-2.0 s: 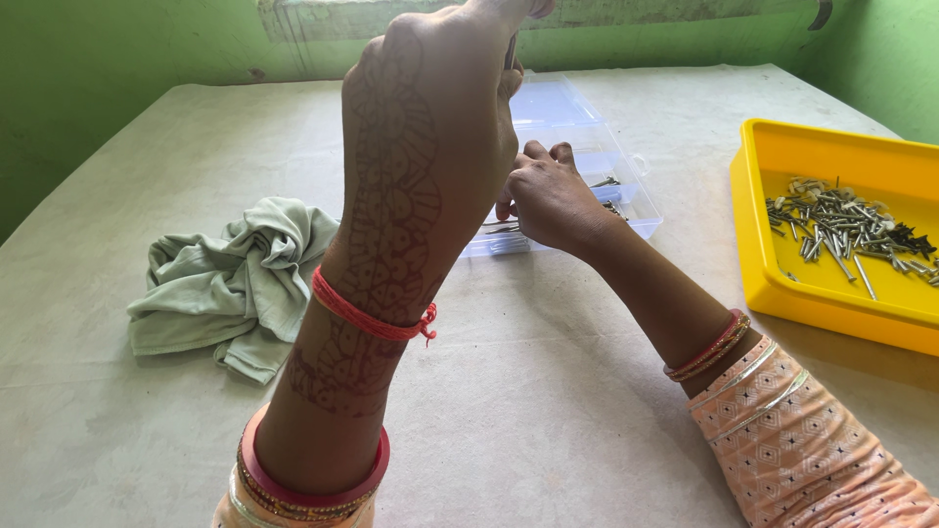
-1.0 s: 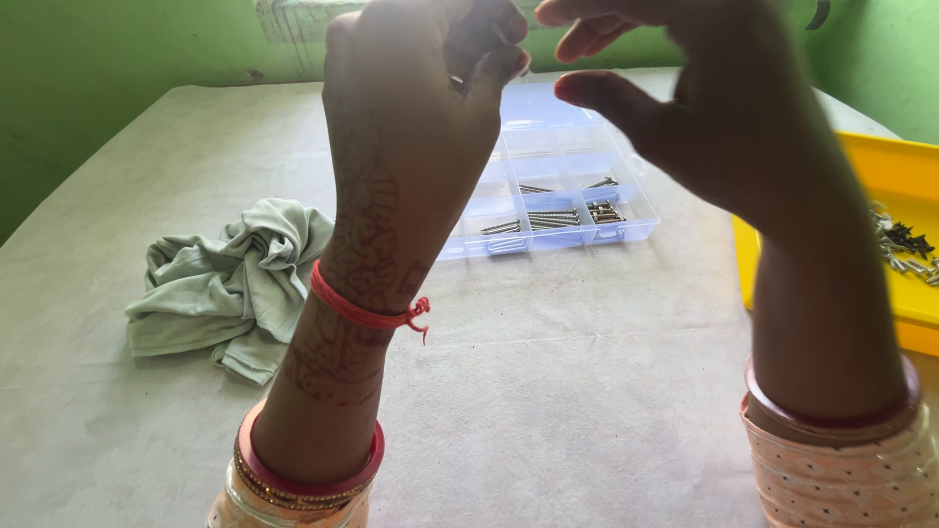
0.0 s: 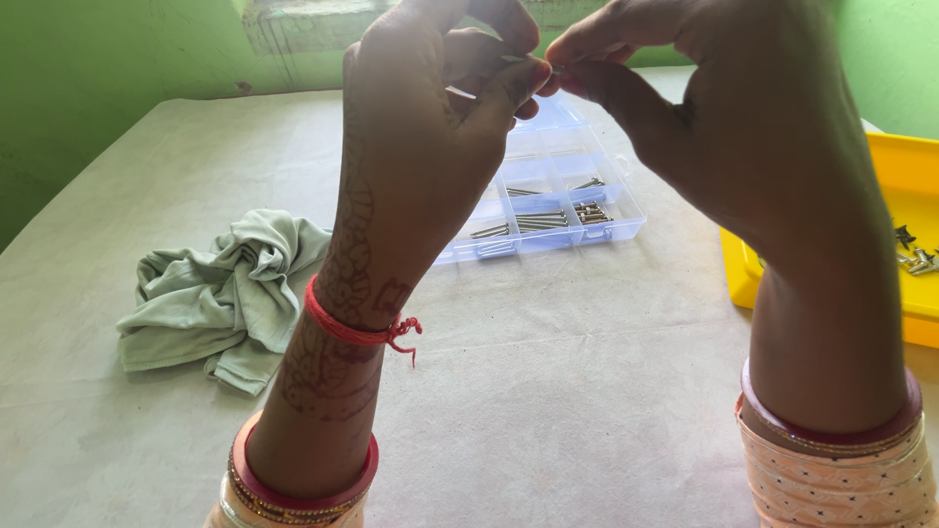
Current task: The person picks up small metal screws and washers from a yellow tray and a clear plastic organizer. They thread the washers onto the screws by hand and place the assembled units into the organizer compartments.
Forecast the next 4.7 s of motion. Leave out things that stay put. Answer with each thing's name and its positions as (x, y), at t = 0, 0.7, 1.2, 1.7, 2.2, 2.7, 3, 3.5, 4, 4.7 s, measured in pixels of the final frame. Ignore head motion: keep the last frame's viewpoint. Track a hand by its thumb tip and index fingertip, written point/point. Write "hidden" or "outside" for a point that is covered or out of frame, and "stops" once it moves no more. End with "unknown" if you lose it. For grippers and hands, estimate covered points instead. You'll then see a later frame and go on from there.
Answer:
long silver screw: (528, 62) (533, 90) (531, 89) (531, 87) (527, 84) (526, 91) (522, 92) (524, 94) (527, 85) (521, 97)
left hand: (544, 61)/(516, 34) (517, 67)/(510, 84) (502, 60)/(499, 87) (518, 61)/(502, 83) (509, 61)/(499, 80) (511, 60)/(503, 83) (511, 55)/(499, 84) (522, 65)/(500, 87) (507, 54)/(512, 68) (504, 59)/(492, 94)
right hand: (570, 83)/(568, 75) (556, 91)/(558, 83) (554, 97)/(563, 73) (551, 88)/(559, 70) (552, 81)/(552, 77) (537, 94)/(546, 78) (544, 95)/(546, 84) (533, 97)/(545, 81) (551, 85)/(547, 80) (538, 85)/(535, 91)

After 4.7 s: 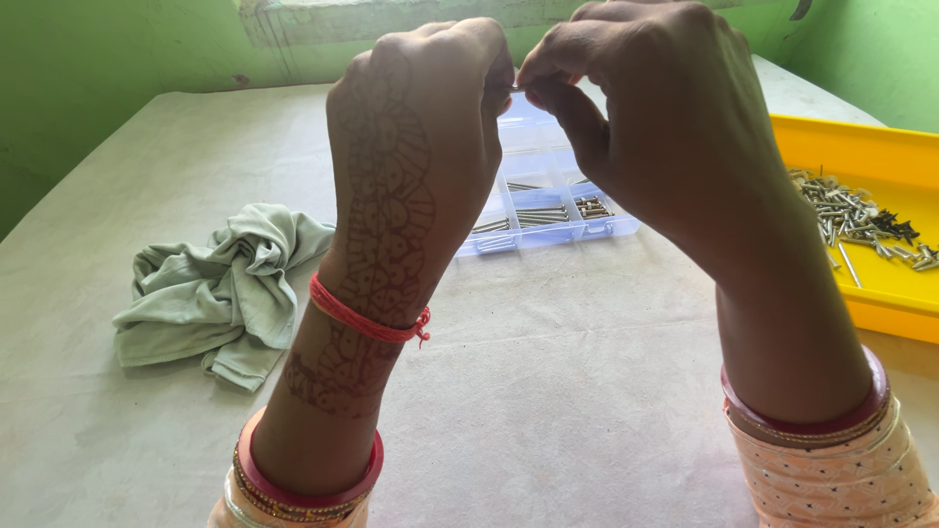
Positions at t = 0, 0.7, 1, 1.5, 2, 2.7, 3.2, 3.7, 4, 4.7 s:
left hand: (500, 51)/(488, 87) (507, 70)/(492, 83) (512, 65)/(485, 87) (505, 73)/(492, 76) (501, 77)/(488, 93) (521, 113)/(484, 95) (533, 116)/(492, 108) (529, 117)/(488, 104) (530, 121)/(493, 128) (540, 131)/(502, 127)
right hand: (536, 78)/(533, 84) (537, 79)/(534, 81) (538, 79)/(535, 85) (533, 83)/(534, 91) (528, 106)/(527, 110) (496, 191)/(499, 184) (484, 217)/(490, 184) (496, 186)/(503, 164) (575, 131)/(581, 124) (753, 209)/(754, 202)

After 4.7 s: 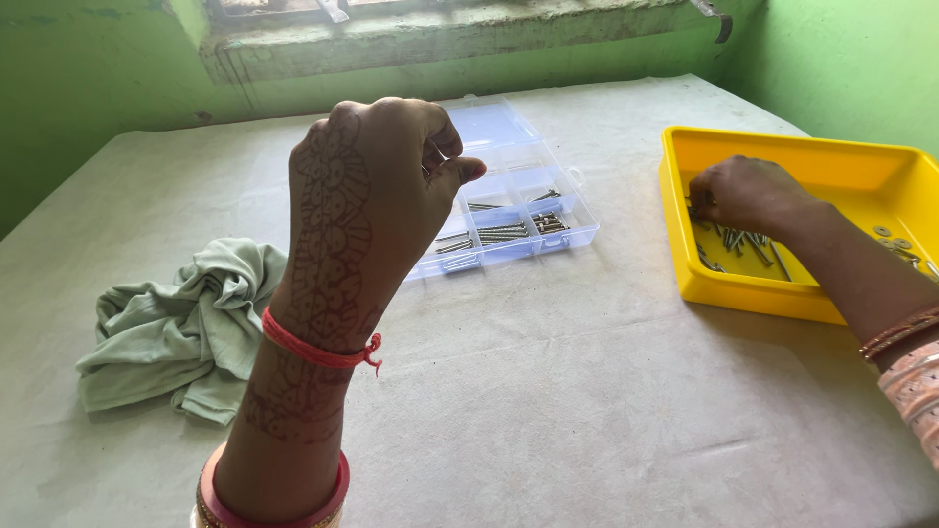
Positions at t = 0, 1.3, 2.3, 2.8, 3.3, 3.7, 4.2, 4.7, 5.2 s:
thin silver screw: hidden (443, 102) (457, 123) (449, 116) (449, 122) (448, 118) (448, 120) (446, 122) (456, 131)
left hand: (483, 157)/(449, 155) (433, 99)/(418, 96) (437, 99)/(429, 128) (420, 99)/(420, 117) (420, 101)/(421, 126) (427, 94)/(428, 120) (428, 97)/(427, 125) (433, 92)/(428, 123) (440, 101)/(430, 135)
right hand: (699, 212)/(700, 205) (454, 86)/(455, 91) (463, 111)/(461, 116) (457, 112)/(459, 109) (467, 116)/(468, 118) (463, 113)/(467, 118) (457, 115)/(465, 120) (456, 119)/(464, 121) (469, 121)/(462, 125)

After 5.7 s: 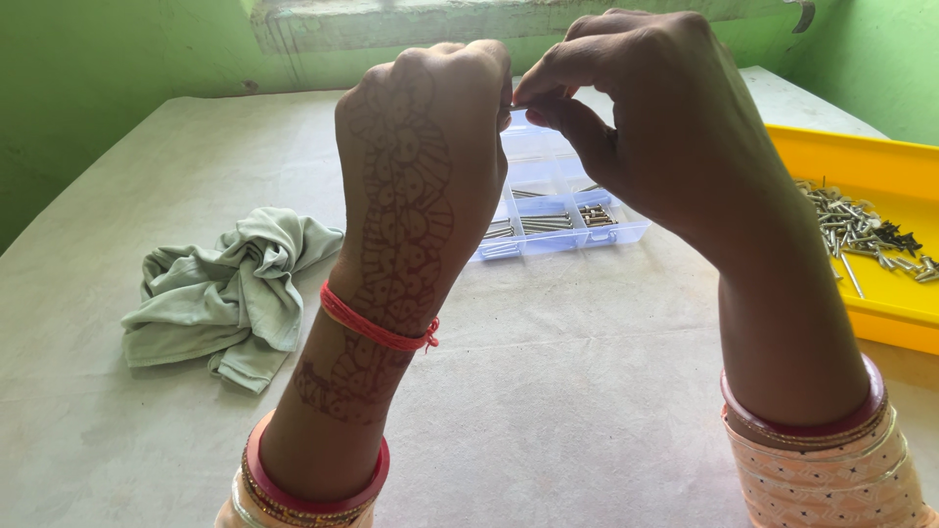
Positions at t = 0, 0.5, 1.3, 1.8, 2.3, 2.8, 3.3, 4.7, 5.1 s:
thin silver screw: (518, 107) (514, 106) (507, 63) (505, 58) (519, 72) (526, 181) (527, 193) (533, 198) (533, 198)
left hand: (495, 72)/(488, 107) (489, 81)/(493, 100) (506, 78)/(515, 84) (502, 73)/(500, 92) (514, 65)/(488, 91) (535, 105)/(495, 97) (547, 102)/(494, 96) (568, 157)/(520, 151) (570, 153)/(521, 145)
right hand: (524, 101)/(517, 95) (524, 101)/(521, 94) (531, 107)/(526, 91) (534, 107)/(524, 85) (543, 98)/(534, 91) (557, 173)/(548, 187) (552, 177)/(540, 189) (774, 227)/(779, 213) (791, 227)/(789, 218)

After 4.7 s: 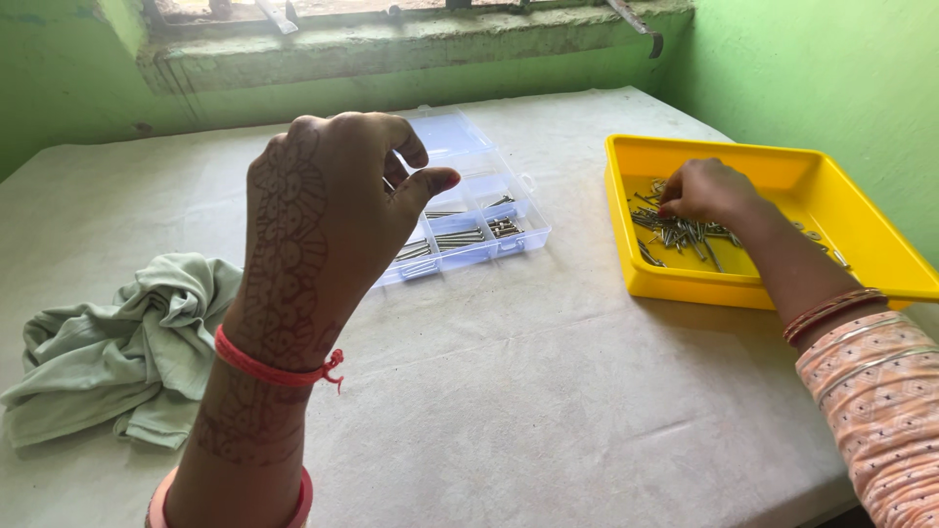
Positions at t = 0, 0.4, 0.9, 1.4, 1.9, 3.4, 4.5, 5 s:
slender silver screw: hidden hidden hidden hidden (460, 60) (408, 123) (409, 128) (404, 123)
silver flat-head screw: hidden hidden (573, 123) (514, 130) (418, 141) hidden hidden hidden
left hand: (459, 176)/(416, 174) (460, 172)/(416, 168) (447, 171)/(409, 149) (414, 143)/(383, 149) (389, 129)/(381, 129) (389, 103)/(380, 119) (397, 104)/(383, 116) (390, 119)/(363, 93)
right hand: (663, 218)/(666, 206) (676, 217)/(673, 209) (593, 138)/(586, 128) (422, 150)/(415, 141) (471, 73)/(458, 63) (423, 123)/(427, 116) (428, 122)/(430, 117) (426, 124)/(424, 107)

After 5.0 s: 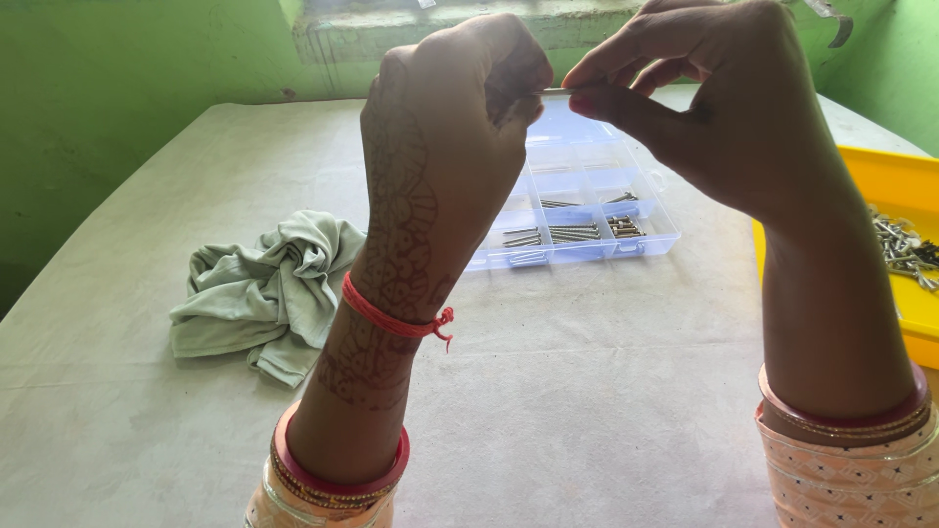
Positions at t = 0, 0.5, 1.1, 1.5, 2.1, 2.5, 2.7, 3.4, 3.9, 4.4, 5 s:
slender silver screw: (555, 92) (560, 85) (559, 88) (577, 82) (578, 84) (572, 83) (565, 82) (518, 229) (519, 234) (519, 234) hidden
silver flat-head screw: hidden hidden hidden hidden hidden hidden hidden (619, 408) (619, 408) (643, 421) (587, 206)
left hand: (539, 89)/(521, 58) (539, 62)/(529, 61) (557, 82)/(543, 80) (570, 55)/(543, 90) (576, 50)/(546, 93) (561, 53)/(548, 76) (560, 54)/(542, 89) (570, 86)/(528, 67) (578, 103)/(533, 86) (588, 112)/(533, 97) (539, 146)/(530, 153)
right hand: (574, 96)/(574, 78) (576, 90)/(572, 76) (581, 91)/(578, 74) (585, 80)/(579, 66) (583, 86)/(581, 68) (586, 79)/(584, 67) (583, 78)/(578, 68) (535, 218)/(537, 224) (529, 220)/(528, 216) (641, 420)/(694, 394) (602, 211)/(605, 209)

